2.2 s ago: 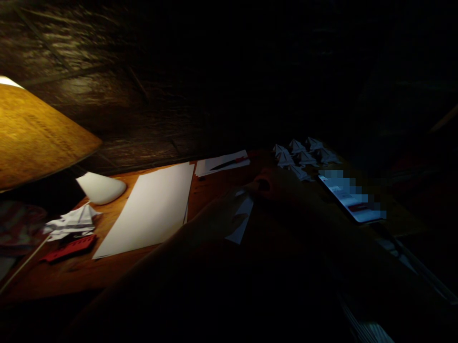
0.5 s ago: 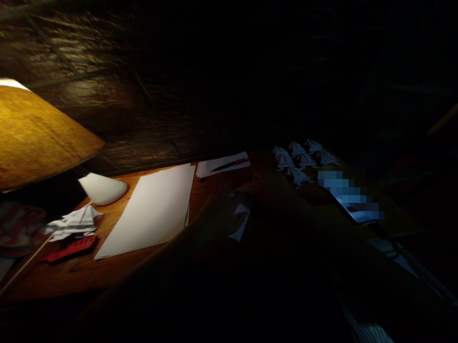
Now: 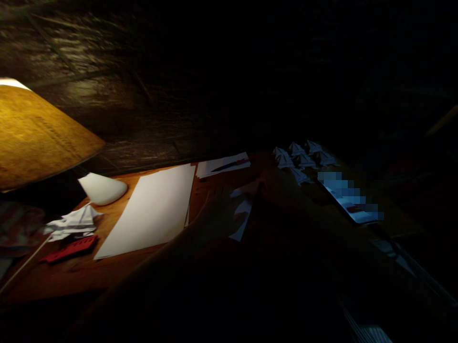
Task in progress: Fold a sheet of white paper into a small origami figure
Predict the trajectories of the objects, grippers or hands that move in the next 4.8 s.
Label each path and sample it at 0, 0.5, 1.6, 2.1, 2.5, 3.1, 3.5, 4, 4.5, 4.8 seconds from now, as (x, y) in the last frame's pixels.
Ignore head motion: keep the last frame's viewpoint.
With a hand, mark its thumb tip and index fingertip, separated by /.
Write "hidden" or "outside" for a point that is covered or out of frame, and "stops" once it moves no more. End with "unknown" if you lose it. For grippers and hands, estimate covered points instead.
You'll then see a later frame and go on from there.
white origami paper sheet: (240, 210) (240, 210) (235, 213) (239, 214) (238, 214) (237, 216) (235, 215) (245, 202) (255, 201) (254, 198)
left hand: (243, 214)/(246, 198) (243, 214)/(250, 199) (238, 195)/(232, 192) (239, 195)/(235, 191) (239, 196)/(236, 193) (241, 198)/(235, 190) (238, 198)/(238, 191) (237, 187)/(235, 191) (241, 190)/(234, 194) (238, 187)/(230, 192)
right hand: (262, 184)/(258, 182) (256, 190)/(257, 181) (258, 186)/(258, 183) (252, 191)/(253, 173) (250, 196)/(256, 180) (257, 184)/(256, 182) (253, 195)/(256, 184) (256, 172)/(259, 166) (261, 164)/(266, 163) (258, 165)/(260, 166)

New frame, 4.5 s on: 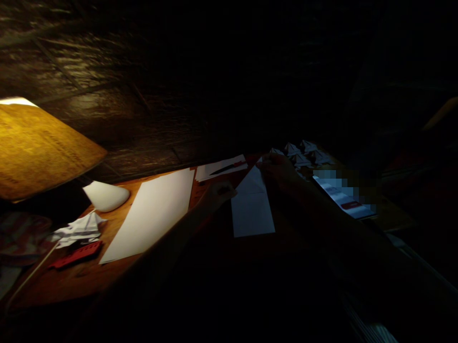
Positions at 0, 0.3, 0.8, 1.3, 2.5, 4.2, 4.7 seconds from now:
white origami paper sheet: (252, 202) (250, 199) (247, 190) (248, 199) (247, 201) (243, 209) (242, 205)
left hand: (238, 191)/(231, 195) (235, 189)/(227, 194) (231, 184)/(223, 191) (237, 189)/(234, 184) (233, 185)/(233, 184) (231, 188)/(232, 183) (232, 181)/(230, 179)
right hand: (256, 165)/(261, 164) (253, 167)/(256, 167) (247, 177)/(256, 180) (246, 182)/(257, 184) (249, 186)/(246, 187) (239, 192)/(231, 183) (240, 184)/(248, 192)

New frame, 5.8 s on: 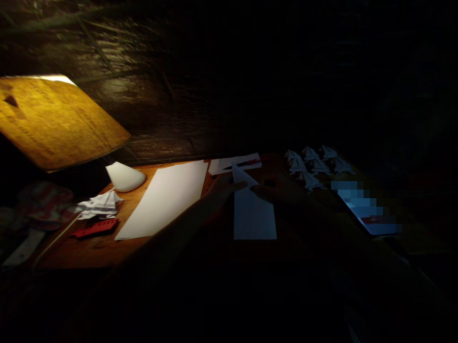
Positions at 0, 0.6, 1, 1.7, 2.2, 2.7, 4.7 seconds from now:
white origami paper sheet: (252, 207) (252, 216) (250, 219) (244, 210) (244, 204) (254, 199) (257, 170)
left hand: (249, 185)/(246, 181) (251, 184)/(245, 184) (245, 175)/(238, 183) (228, 166)/(229, 171) (223, 161)/(228, 166) (227, 176)/(234, 167) (220, 160)/(232, 165)
right hand: (252, 187)/(264, 194) (250, 191)/(262, 197) (250, 195)/(261, 199) (251, 195)/(263, 200) (252, 188)/(262, 196) (258, 174)/(260, 188) (281, 159)/(283, 162)

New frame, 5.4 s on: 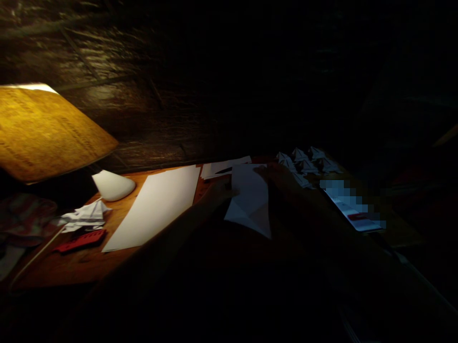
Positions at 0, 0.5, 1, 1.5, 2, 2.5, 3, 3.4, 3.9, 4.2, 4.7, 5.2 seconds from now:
white origami paper sheet: (250, 196) (251, 200) (257, 210) (257, 215) (256, 215) (256, 214) (255, 216) (250, 214) stops
left hand: (242, 193)/(240, 187) (234, 184)/(228, 176) (243, 204)/(246, 201) (239, 207)/(237, 201) (237, 207)/(237, 193) (239, 206)/(238, 186) (242, 204)/(237, 192) (241, 203)/(237, 187) (239, 201)/(237, 185) (236, 198)/(237, 186) stops
right hand: (255, 168)/(257, 171) (255, 182)/(259, 185) (255, 189)/(254, 188) (252, 197)/(247, 199) (251, 200)/(245, 204) (251, 198)/(246, 195) (250, 197)/(245, 193) (253, 210)/(241, 191) (253, 205)/(244, 192) (253, 199)/(245, 192) (251, 210)/(244, 196) (251, 207)/(244, 196)

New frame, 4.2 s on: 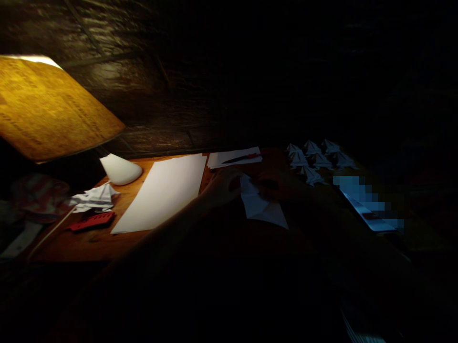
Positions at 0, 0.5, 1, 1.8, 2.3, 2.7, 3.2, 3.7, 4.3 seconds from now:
right hand: (260, 191)/(252, 184) (258, 202)/(251, 187) (258, 199)/(251, 187) (258, 200)/(253, 192) stops

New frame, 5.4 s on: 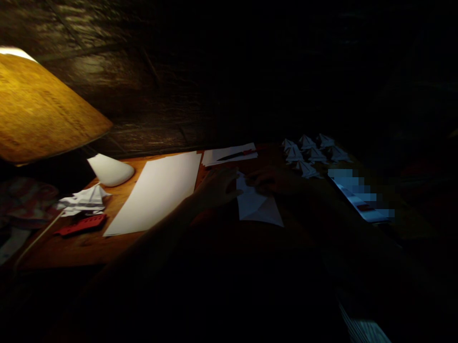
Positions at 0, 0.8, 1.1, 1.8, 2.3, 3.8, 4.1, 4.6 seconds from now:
left hand: (242, 192)/(242, 175) (242, 192)/(247, 180) (241, 192)/(246, 180) (238, 191)/(246, 178) (240, 191)/(246, 179) (236, 187)/(243, 182) (237, 186)/(243, 185) (236, 186)/(242, 180)
right hand: (259, 188)/(250, 190) (265, 186)/(249, 187) (262, 186)/(251, 186) (266, 187)/(262, 189) (267, 188)/(267, 190) (242, 188)/(248, 186) (241, 189)/(244, 185) (238, 188)/(246, 186)

